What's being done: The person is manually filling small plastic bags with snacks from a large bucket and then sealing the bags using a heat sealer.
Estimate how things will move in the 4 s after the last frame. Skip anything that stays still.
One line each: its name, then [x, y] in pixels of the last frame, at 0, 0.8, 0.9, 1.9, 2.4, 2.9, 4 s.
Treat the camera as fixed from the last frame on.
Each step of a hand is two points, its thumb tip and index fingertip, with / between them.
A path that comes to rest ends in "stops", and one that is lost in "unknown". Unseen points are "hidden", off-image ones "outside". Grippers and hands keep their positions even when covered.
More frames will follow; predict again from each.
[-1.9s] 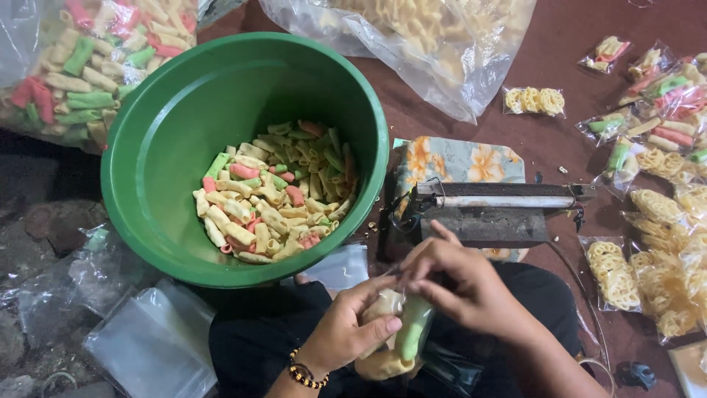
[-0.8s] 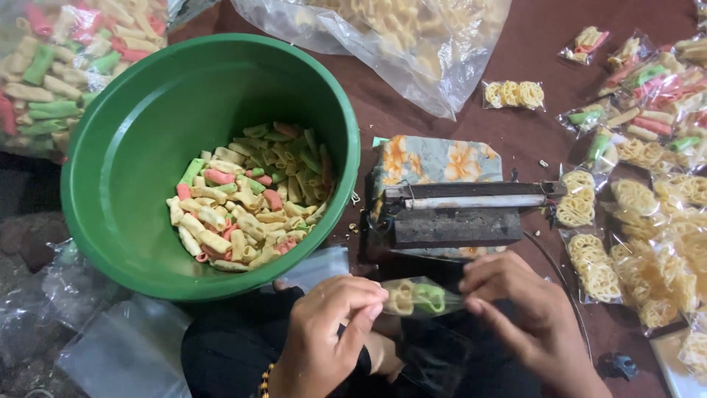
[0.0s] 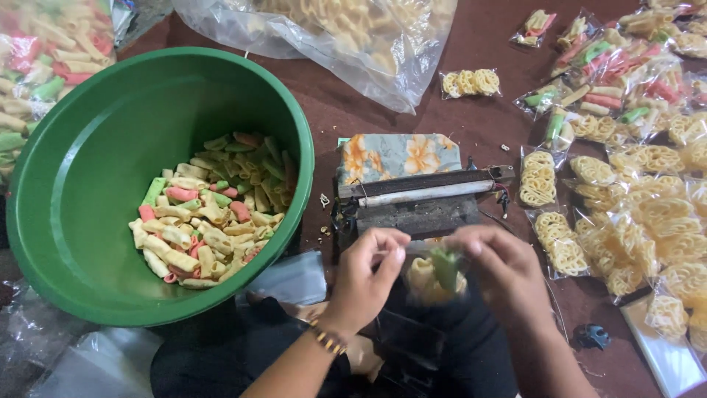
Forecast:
small clear snack bag: [434, 274] [424, 258] [424, 258] [354, 309] [418, 373] [634, 72] hidden
left hand: [399, 253]/[397, 256] [388, 211]/[389, 216] [388, 211]/[390, 217] [285, 287]/[295, 272] [510, 338]/[500, 299] [399, 345]/[393, 299] [167, 280]/[167, 272]
right hand: [467, 249]/[461, 248] [447, 203]/[446, 205] [447, 204]/[446, 205] [398, 330]/[394, 292] unknown

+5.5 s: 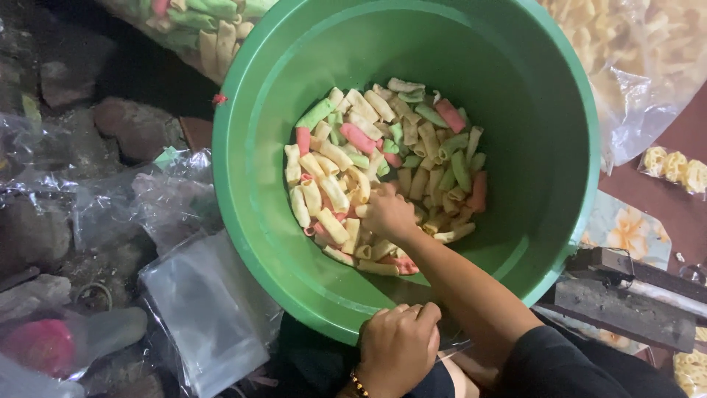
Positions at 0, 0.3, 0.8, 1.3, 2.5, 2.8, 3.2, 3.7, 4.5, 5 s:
small clear snack bag: hidden hidden hidden hidden hidden [444, 380] outside [457, 386] [507, 380] [521, 376]
handful of cream and pink tube snacks: hidden hidden [390, 166] [577, 266] outside outside outside outside outside outside
left hand: [429, 324]/[428, 323] [431, 332]/[429, 329] [432, 316]/[427, 317] [421, 296]/[422, 269] [447, 367]/[437, 324] [430, 338]/[431, 336] [481, 384]/[487, 371] [454, 354]/[464, 344] [462, 377]/[487, 350] [489, 390]/[496, 385]
right hand: [371, 222]/[370, 208] [364, 219]/[368, 209] [379, 180]/[384, 174] [574, 300]/[544, 262] outside outside outside outside outside outside

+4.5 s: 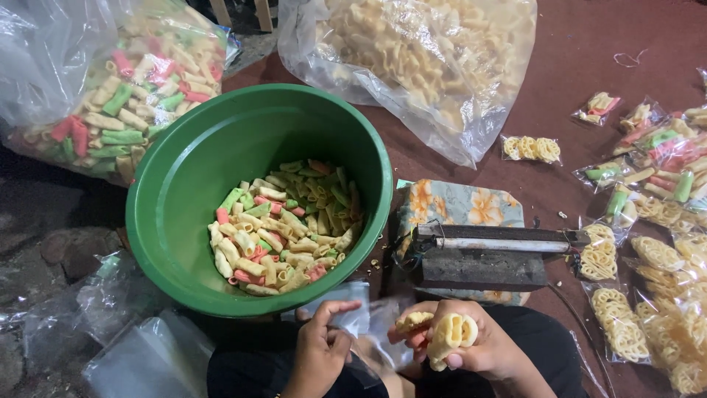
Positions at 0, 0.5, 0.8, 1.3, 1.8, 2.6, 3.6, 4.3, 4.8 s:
small clear snack bag: [376, 332] [382, 323] [374, 357] [375, 334] [379, 323] [357, 318] [373, 324] [371, 343] [370, 360]
handful of cream and pink tube snacks: [444, 333] [434, 348] [419, 354] [389, 343] [391, 348] [375, 322] [373, 323] [370, 338] [368, 351]
left hand: [343, 341]/[353, 312] [362, 343]/[362, 335] [377, 349]/[383, 334] [386, 349]/[381, 308] [389, 350]/[384, 311] [387, 357]/[395, 318] [391, 364]/[401, 330] [385, 353]/[396, 300] [378, 380]/[382, 348]
right hand: [447, 360]/[435, 340] [439, 377]/[429, 356] [422, 385]/[413, 366] [395, 369]/[392, 350] [398, 372]/[394, 351] [410, 340]/[420, 327] [403, 365]/[399, 296] [390, 360]/[386, 337] [390, 333]/[381, 315]

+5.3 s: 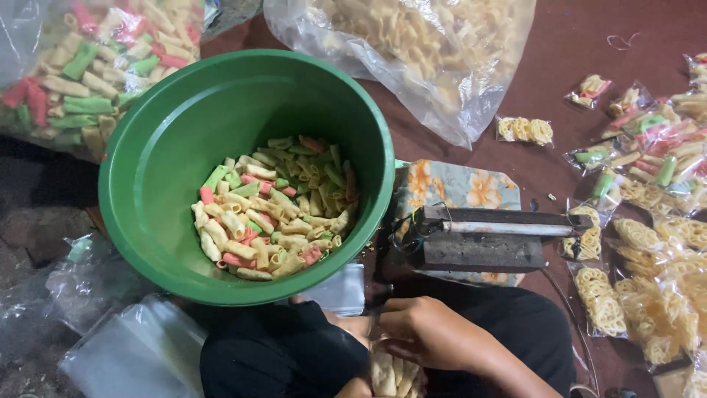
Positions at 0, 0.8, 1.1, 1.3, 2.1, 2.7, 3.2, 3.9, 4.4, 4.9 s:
small clear snack bag: [392, 368] [390, 359] [393, 364] [390, 371] [337, 301] [360, 316] stops
handful of cream and pink tube snacks: [392, 376] [385, 364] [392, 370] [390, 378] [335, 302] [355, 320] stops
left hand: [404, 397]/[401, 356] [392, 386]/[383, 339] [399, 392]/[399, 340] [393, 392]/[402, 348] [342, 317]/[328, 298] [351, 320]/[345, 307] [349, 315]/[352, 298] [361, 325]/[350, 299] [354, 325]/[348, 303] [355, 333]/[351, 300]
right hand: [394, 350]/[384, 342] [406, 348]/[394, 341] [405, 349]/[397, 339] [397, 352]/[391, 342] [348, 194]/[343, 183] [323, 211]/[330, 211] [307, 194]/[308, 196] [349, 221]/[351, 219] [346, 231]/[347, 233] [332, 229]/[332, 229]

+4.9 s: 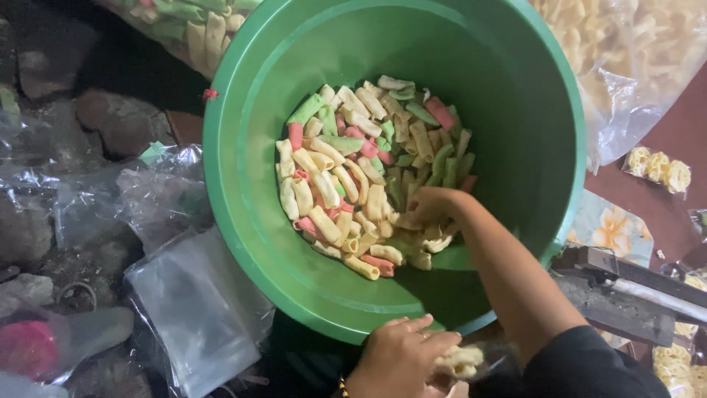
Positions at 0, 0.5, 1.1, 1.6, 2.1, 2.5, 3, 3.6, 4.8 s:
small clear snack bag: [466, 360] [468, 349] [459, 348] outside outside outside outside outside [617, 371]
handful of cream and pink tube snacks: [460, 360] [464, 350] [457, 350] outside outside outside outside outside [605, 375]
green tube snack: hidden hidden [539, 259] outside outside outside outside outside [638, 341]
left hand: [451, 378]/[452, 336] [453, 372]/[462, 333] [476, 379]/[466, 308] outside/[533, 361] outside outside outside outside [603, 297]/[593, 294]
right hand: [416, 226]/[415, 225] [431, 221]/[428, 202] [552, 283]/[524, 236] outside/[575, 381] outside outside outside outside [677, 325]/[669, 324]

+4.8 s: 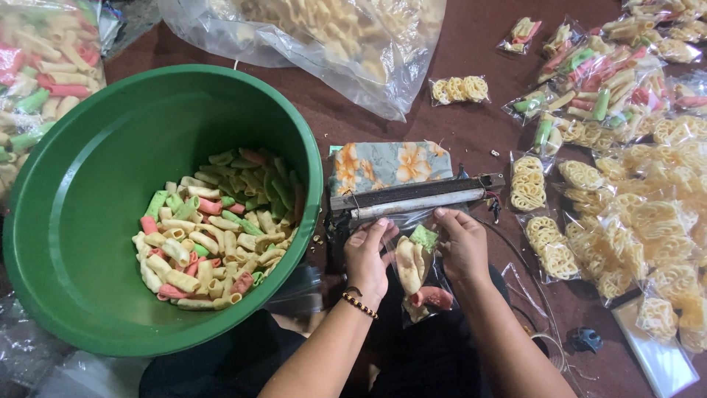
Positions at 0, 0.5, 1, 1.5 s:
small clear snack bag: [420, 269] [408, 268] [396, 310] [371, 330]
handful of cream and pink tube snacks: [413, 276] [407, 278] [396, 322] [370, 349]
green tube snack: [423, 238] [422, 248] [423, 302] [410, 337]
left hand: [385, 220]/[384, 221] [384, 235]/[386, 233] [379, 285]/[386, 277] [400, 354]/[394, 311]
right hand: [438, 212]/[437, 214] [444, 225]/[439, 220] [445, 267]/[443, 269] [397, 365]/[389, 312]

